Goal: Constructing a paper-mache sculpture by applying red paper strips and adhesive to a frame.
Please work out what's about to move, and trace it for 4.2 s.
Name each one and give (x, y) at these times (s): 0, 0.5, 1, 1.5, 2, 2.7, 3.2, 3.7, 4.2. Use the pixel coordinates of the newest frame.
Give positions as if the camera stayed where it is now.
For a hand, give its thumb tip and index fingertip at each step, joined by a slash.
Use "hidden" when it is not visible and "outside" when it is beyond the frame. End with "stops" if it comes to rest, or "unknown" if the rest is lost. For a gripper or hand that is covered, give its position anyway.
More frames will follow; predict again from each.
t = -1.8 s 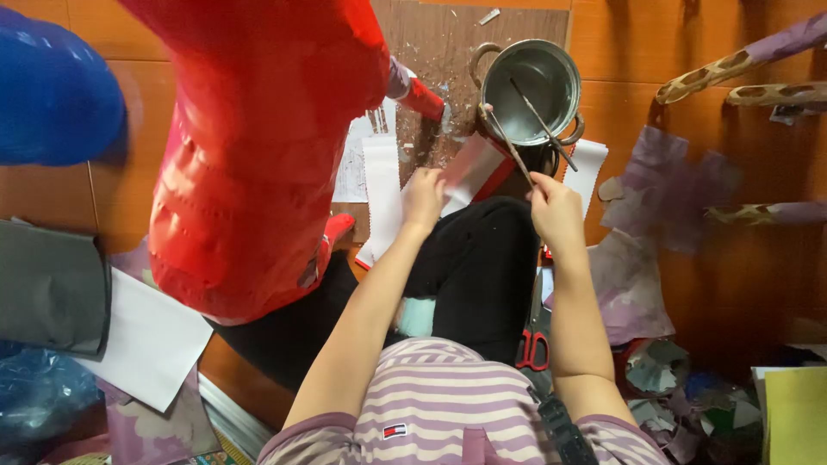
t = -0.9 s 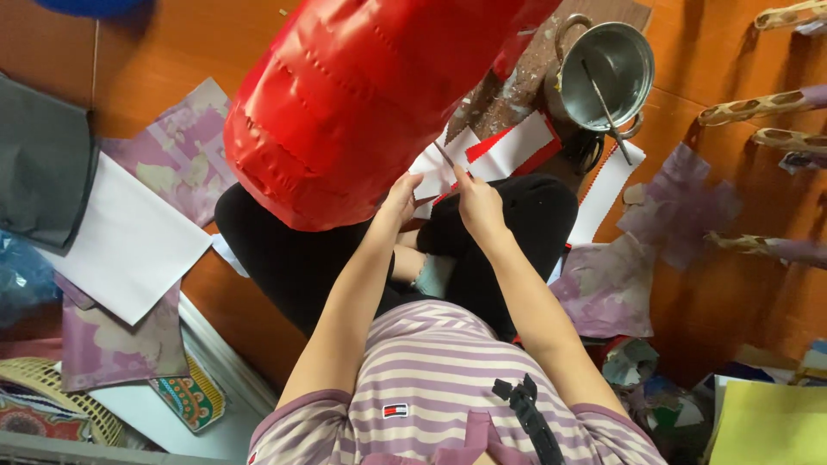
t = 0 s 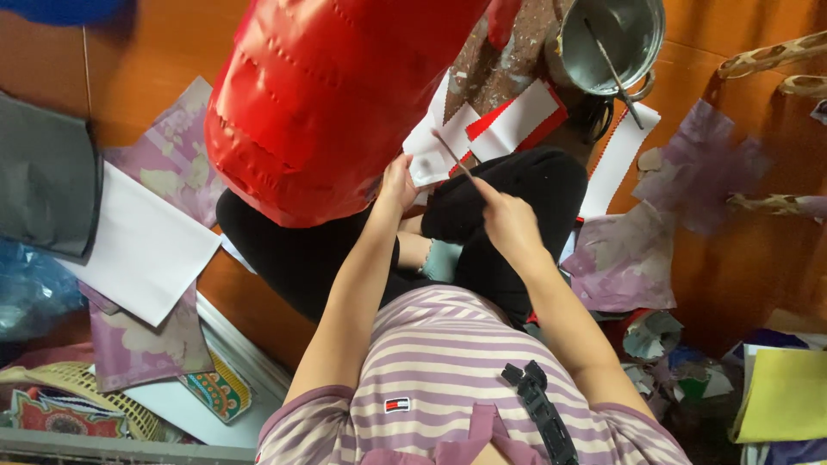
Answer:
wooden glue stick: (456, 159) (443, 122) (432, 123) (467, 187) (609, 89) (660, 88) hidden hidden hidden
red paper strip with white back: (426, 149) (423, 141) (420, 139) (419, 135) (418, 132) (456, 106) (535, 190) hidden hidden
left hand: (413, 148)/(420, 148) (412, 153)/(416, 154) (409, 152)/(412, 154) (410, 138)/(425, 141) (409, 136)/(425, 140) (417, 117)/(438, 129) (463, 210)/(459, 193) unknown
right hand: (492, 209)/(475, 179) (473, 168)/(455, 144) (457, 159)/(445, 152) (497, 221)/(488, 212) (619, 145)/(615, 128) (512, 126)/(509, 125) (672, 156)/(656, 157) unknown

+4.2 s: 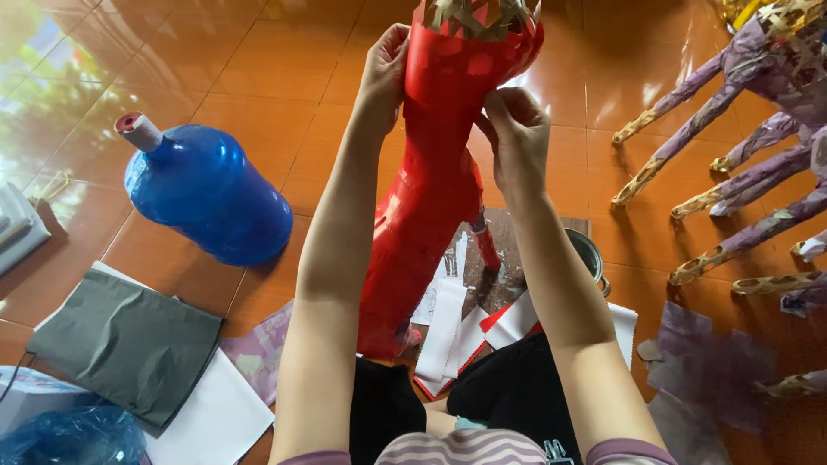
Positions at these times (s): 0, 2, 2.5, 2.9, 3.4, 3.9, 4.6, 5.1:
wooden glue stick: hidden hidden (573, 273) (574, 287) (544, 303) (472, 315) (460, 390) (454, 303)
red paper strip with white back: (445, 319) (445, 319) (445, 330) (449, 331) (451, 327) (455, 351) (455, 355) (448, 338)
right hand: (486, 97)/(491, 106) (516, 245)/(509, 244) (592, 301)/(588, 296) (594, 309)/(590, 309) (568, 344)/(558, 328) (486, 333)/(476, 328) (495, 435)/(484, 416) (467, 328)/(459, 315)

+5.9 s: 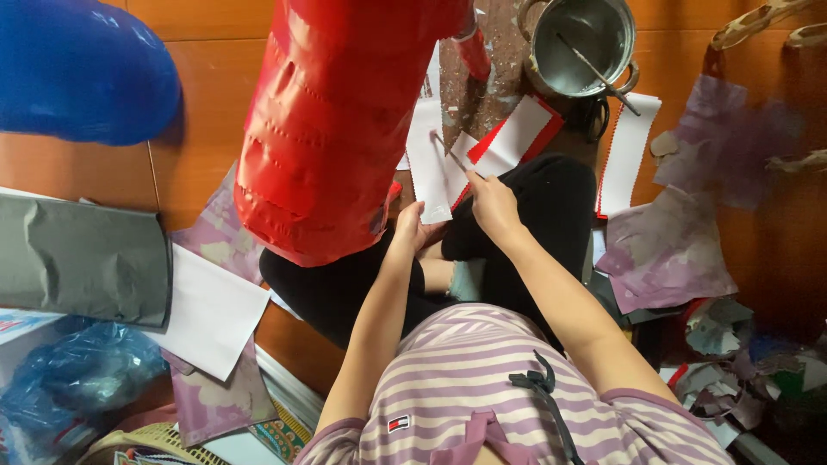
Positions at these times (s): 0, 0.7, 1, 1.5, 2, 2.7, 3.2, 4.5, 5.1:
wooden glue stick: (454, 156) (476, 155) (583, 98) (607, 105) stops
red paper strip with white back: (428, 161) (428, 168) (461, 189) (480, 131) (483, 154) (508, 133) hidden outside outside
left hand: (426, 197)/(425, 200) (428, 205)/(427, 205) (449, 181)/(460, 176) (467, 133)/(471, 134) (465, 140)/(479, 146) (474, 127)/(472, 109) unknown
right hand: (475, 187)/(465, 174) (487, 172)/(480, 165) (600, 142)/(590, 125) (508, 192)/(488, 173) (514, 156)/(515, 158) (498, 191)/(510, 134) unknown

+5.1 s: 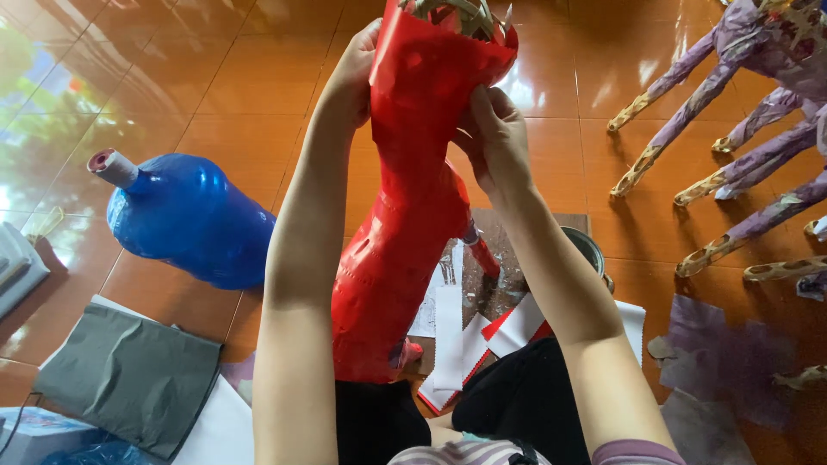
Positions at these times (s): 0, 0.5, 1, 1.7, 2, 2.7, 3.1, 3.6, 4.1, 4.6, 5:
red paper horse sculpture: (411, 213) (411, 213) (411, 213) (411, 213) (411, 213) (404, 217) (455, 183) (450, 214) (447, 204) (443, 199) (433, 187)
red paper strip with white back: (437, 71) (434, 68) (435, 70) (419, 108) hidden hidden hidden hidden hidden hidden hidden
left hand: (409, 50)/(412, 43) (400, 47)/(398, 28) (367, 31)/(372, 74) (387, 87)/(397, 105) unknown
right hand: (475, 88)/(477, 106) (477, 99)/(467, 100) (510, 48)/(522, 31) (429, 156)/(452, 121) (485, 179)/(486, 162) (472, 240)/(480, 237) (412, 268)/(435, 248) (470, 286)/(467, 280) (476, 280)/(476, 256) (478, 284)/(477, 259) (473, 280)/(478, 259)

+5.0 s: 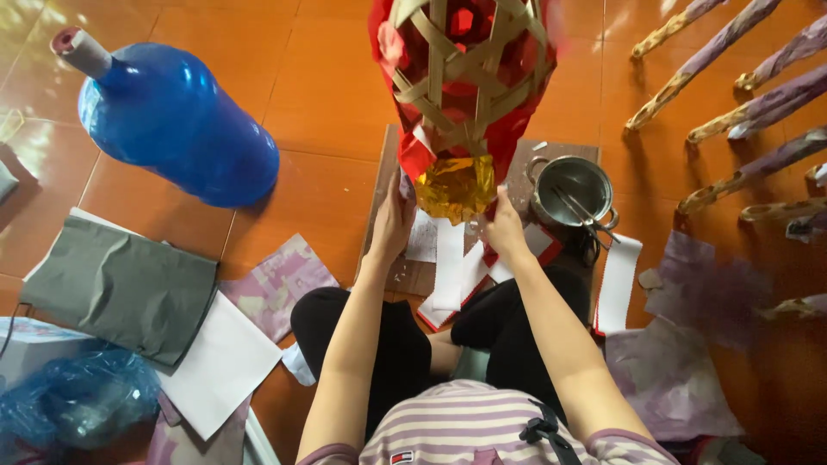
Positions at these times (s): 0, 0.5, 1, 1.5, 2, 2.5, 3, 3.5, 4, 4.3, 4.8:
red paper horse sculpture: (463, 103) (417, 88) stops
wooden glue stick: (578, 213) (562, 198) (563, 231) (503, 315) (437, 265) (443, 312) (561, 196) (571, 203) stops
red paper strip with white back: (448, 262) (448, 262) (431, 252) (419, 245) (409, 255) (430, 245) (454, 232) (463, 228) (465, 219) (462, 212) (426, 211)
left hand: (411, 201)/(396, 169) (409, 275)/(406, 269) (444, 273)/(430, 266) (443, 287)/(435, 283) (431, 284)/(433, 283) (425, 267)/(430, 268) (431, 287)/(437, 275) (419, 287)/(415, 278) (425, 289)/(427, 273) (430, 274)/(427, 265) (414, 269)/(409, 274)
right hand: (479, 215)/(487, 192) (563, 224)/(569, 216) (568, 242)/(564, 233) (505, 307)/(499, 301) (458, 291)/(451, 280) (468, 342)/(460, 329) (576, 219)/(568, 213) (497, 243)/(482, 223) (512, 230)/(496, 216) (536, 230)/(535, 201) (501, 237)/(494, 230)

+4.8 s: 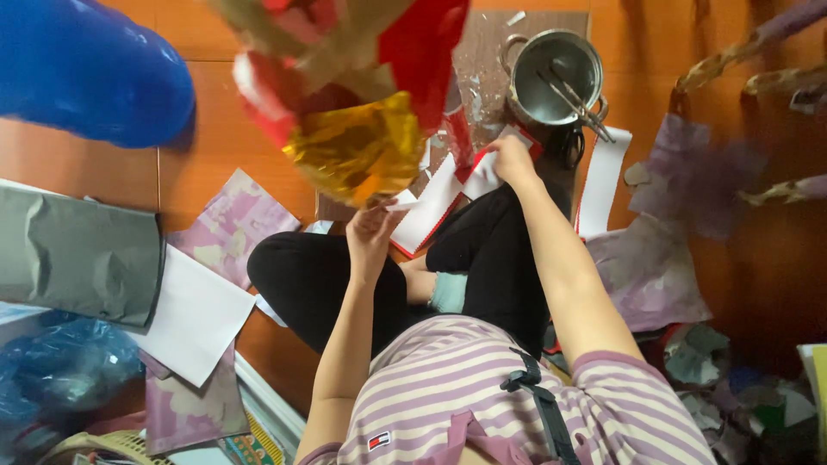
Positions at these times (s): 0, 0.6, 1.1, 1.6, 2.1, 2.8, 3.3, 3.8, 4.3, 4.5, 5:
wooden glue stick: (572, 103) (572, 103) (572, 103) (572, 103) (572, 103) (572, 103) (572, 103) (572, 103) (572, 103) (572, 103) (557, 113)
red paper strip with white back: (403, 199) (428, 207) outside outside outside outside outside hidden hidden hidden hidden
left hand: (398, 210)/(393, 216) (415, 219)/(397, 201) outside outside outside outside outside outside outside unknown
right hand: (493, 150)/(484, 142) (448, 204)/(440, 205) outside outside outside outside outside (539, 31)/outside (503, 24)/outside (522, 47)/outside (533, 145)/(542, 131)

